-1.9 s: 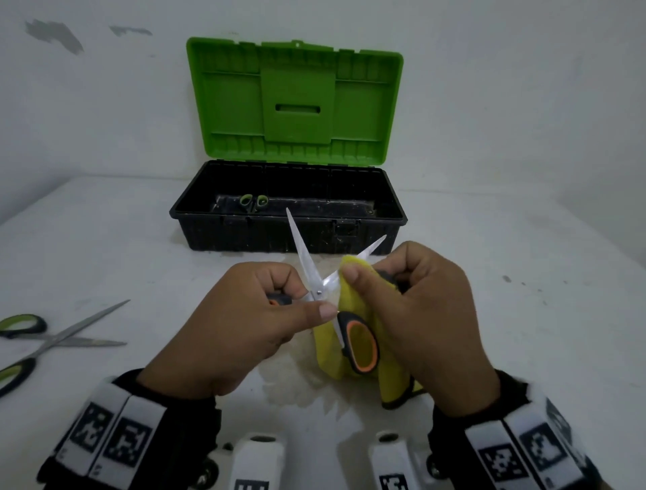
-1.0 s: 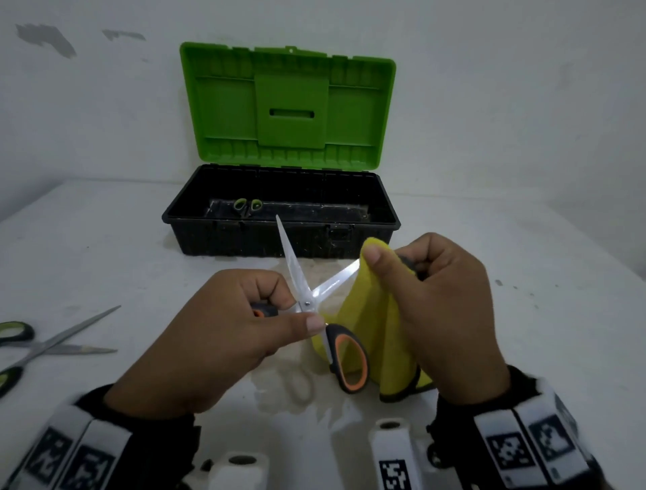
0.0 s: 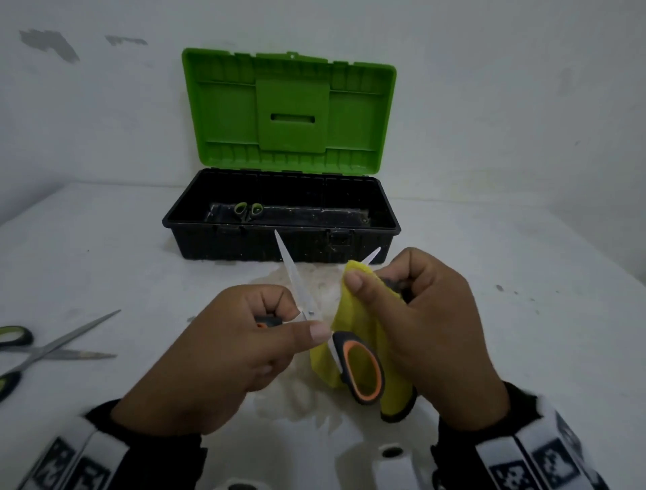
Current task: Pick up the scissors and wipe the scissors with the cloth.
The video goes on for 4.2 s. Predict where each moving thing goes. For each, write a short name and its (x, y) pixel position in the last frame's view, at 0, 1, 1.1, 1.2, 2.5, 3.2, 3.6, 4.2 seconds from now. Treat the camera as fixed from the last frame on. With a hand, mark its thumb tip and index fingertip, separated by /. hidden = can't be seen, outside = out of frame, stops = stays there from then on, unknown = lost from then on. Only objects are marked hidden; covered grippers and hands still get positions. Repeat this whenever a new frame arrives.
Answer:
orange and black handled scissors: (311, 314) (315, 299) (321, 302) (320, 301) (321, 307) (306, 297) (289, 288) (314, 314)
yellow cloth: (371, 338) (375, 351) (374, 358) (377, 346) (375, 341) (417, 344) (412, 343) (375, 369)
left hand: (337, 345)/(289, 340) (332, 311)/(301, 326) (340, 312)/(309, 324) (340, 311)/(305, 325) (338, 317)/(310, 329) (291, 308)/(307, 311) (268, 293)/(274, 288) (265, 255)/(288, 286)
right hand: (353, 272)/(380, 292) (345, 279)/(373, 296) (330, 285)/(358, 301) (351, 262)/(377, 284) (360, 260)/(380, 288) (436, 253)/(442, 282) (436, 254)/(442, 280) (353, 311)/(378, 317)

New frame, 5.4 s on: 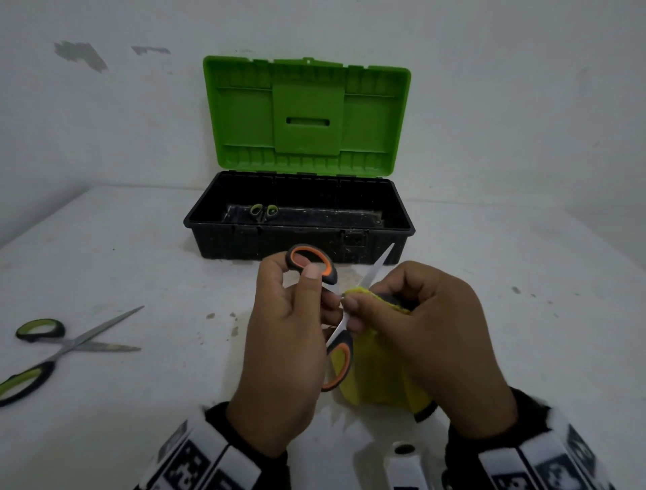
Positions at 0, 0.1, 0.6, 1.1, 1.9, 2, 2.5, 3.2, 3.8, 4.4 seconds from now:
orange and black handled scissors: (345, 308) (346, 310) (342, 299) (332, 295) (346, 301) (346, 303) (339, 303) (333, 276) (340, 280) (338, 283)
yellow cloth: (382, 364) (380, 364) (379, 365) (398, 331) (385, 346) (384, 350) (387, 331) (386, 331) (389, 322) (388, 321)
left hand: (312, 262)/(322, 260) (313, 261)/(324, 259) (314, 244)/(325, 247) (305, 243)/(314, 244) (312, 250)/(322, 251) (310, 251)/(321, 255) (304, 250)/(319, 256) (302, 230)/(316, 235) (311, 234)/(327, 242) (314, 238)/(328, 248)
right hand: (346, 298)/(368, 313) (352, 290)/(378, 307) (350, 286)/(379, 312) (406, 250)/(404, 274) (372, 263)/(395, 287) (369, 267)/(394, 288) (378, 258)/(402, 279) (373, 256)/(394, 271) (380, 248)/(406, 269) (390, 240)/(409, 267)

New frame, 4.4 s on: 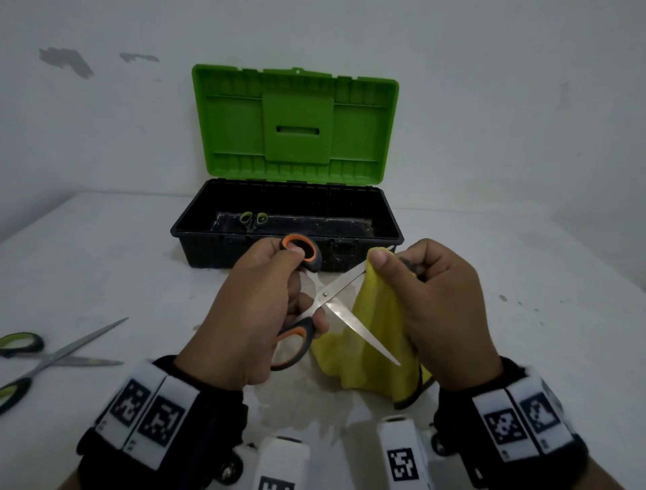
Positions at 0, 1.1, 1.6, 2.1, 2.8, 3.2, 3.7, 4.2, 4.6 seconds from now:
yellow cloth: (376, 333) (375, 342) (367, 349) (366, 349) (372, 346) (379, 341) (365, 358) (362, 357) (368, 350)
left hand: (301, 249)/(316, 259) (293, 240)/(308, 243) (309, 242)/(316, 242) (307, 239)/(313, 242) (307, 244)/(314, 242) (304, 249)/(315, 248) (290, 244)/(304, 248) stops
right hand: (376, 252)/(396, 278) (369, 267)/(392, 285) (350, 269)/(370, 288) (350, 266)/(368, 286) (363, 258)/(386, 288) (376, 251)/(396, 279) (343, 283)/(368, 299) (340, 275)/(360, 292) (353, 273)/(377, 287)

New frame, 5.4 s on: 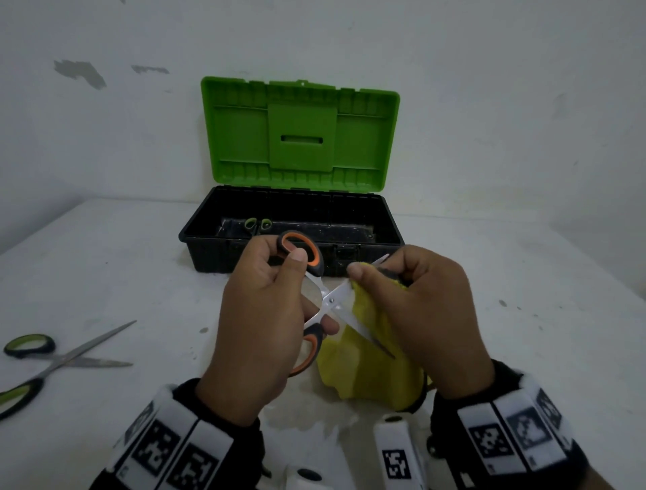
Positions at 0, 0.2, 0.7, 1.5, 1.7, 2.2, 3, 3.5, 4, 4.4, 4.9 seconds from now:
orange and black handled scissors: (331, 300) (333, 302) (308, 280) (330, 258) (318, 273) (308, 275) (317, 288) (324, 292) (324, 295) (324, 295) (326, 301)
yellow cloth: (371, 352) (369, 353) (398, 338) (376, 366) (371, 376) (371, 384) (357, 365) (363, 364) (359, 364) (356, 359) (375, 340)
left hand: (299, 249)/(312, 252) (300, 249)/(313, 252) (295, 237)/(302, 236) (318, 278)/(306, 252) (296, 287)/(312, 284) (331, 295)/(303, 309) (344, 311)/(312, 317) (358, 319)/(316, 322) (355, 324)/(324, 324) (355, 322)/(322, 326) (356, 328)/(317, 335)
right hand: (353, 267)/(374, 286) (349, 277)/(374, 296) (398, 244)/(412, 283) (364, 273)/(366, 307) (357, 291)/(355, 323) (363, 304)/(357, 318) (323, 287)/(350, 300) (344, 266)/(373, 291) (343, 273)/(375, 297) (351, 265)/(379, 292) (371, 251)/(404, 285)

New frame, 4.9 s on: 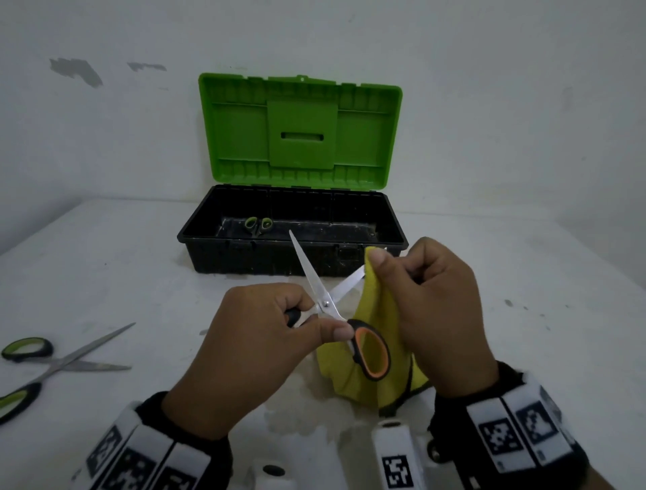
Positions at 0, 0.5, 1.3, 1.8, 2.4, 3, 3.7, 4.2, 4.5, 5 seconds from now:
orange and black handled scissors: (327, 304) (322, 305) (328, 302) (331, 304) (332, 306) (324, 304) (335, 310) (336, 317) (328, 310) (330, 311)
yellow cloth: (378, 343) (372, 355) (363, 375) (375, 353) (385, 344) (388, 340) (379, 346) (377, 357) (383, 346) (366, 377)
left hand: (358, 333)/(318, 339) (354, 337)/(318, 331) (361, 330)/(320, 337) (370, 328)/(314, 341) (365, 326)/(311, 344) (358, 328)/(310, 338) (374, 343)/(327, 347) (371, 351)/(317, 353) (364, 336)/(313, 351) (365, 332)/(314, 340)
right hand: (374, 251)/(408, 287) (361, 266)/(397, 298) (338, 287)/(367, 311) (367, 255)/(396, 292) (381, 244)/(411, 289) (396, 253)/(407, 287) (365, 283)/(389, 292) (365, 291)/(386, 299) (373, 277)/(396, 286) (342, 287)/(366, 303)

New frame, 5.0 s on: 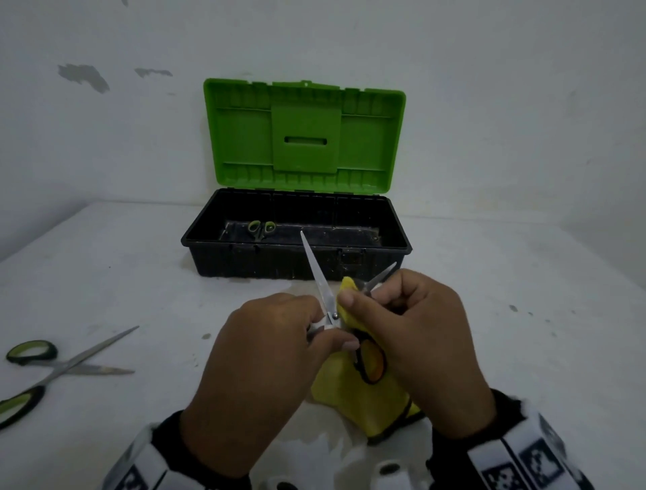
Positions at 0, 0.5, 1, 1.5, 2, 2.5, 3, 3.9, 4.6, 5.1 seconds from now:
orange and black handled scissors: (334, 317) (336, 317) (318, 303) (314, 323) (324, 322) (327, 318) (327, 310) (319, 295) (318, 297) (313, 305)
yellow cloth: (369, 384) (387, 352) (400, 342) (400, 344) (365, 378) (356, 374) (356, 370) (351, 359) (350, 364) (351, 354)
left hand: (369, 339)/(318, 347) (368, 337)/(315, 349) (310, 328)/(297, 310) (283, 284)/(295, 300) (285, 276)/(306, 288) (291, 276)/(303, 287) (288, 263)/(301, 279) (274, 245)/(290, 263) (272, 248)/(293, 268) (269, 257)/(290, 275)
right hand: (345, 294)/(370, 309) (380, 261)/(402, 288) (437, 263)/(448, 283) (426, 269)/(444, 283) (340, 327)/(360, 327) (333, 305)/(350, 321) (337, 293)/(349, 311) (331, 274)/(345, 303) (333, 281)/(353, 308) (346, 273)/(362, 297)

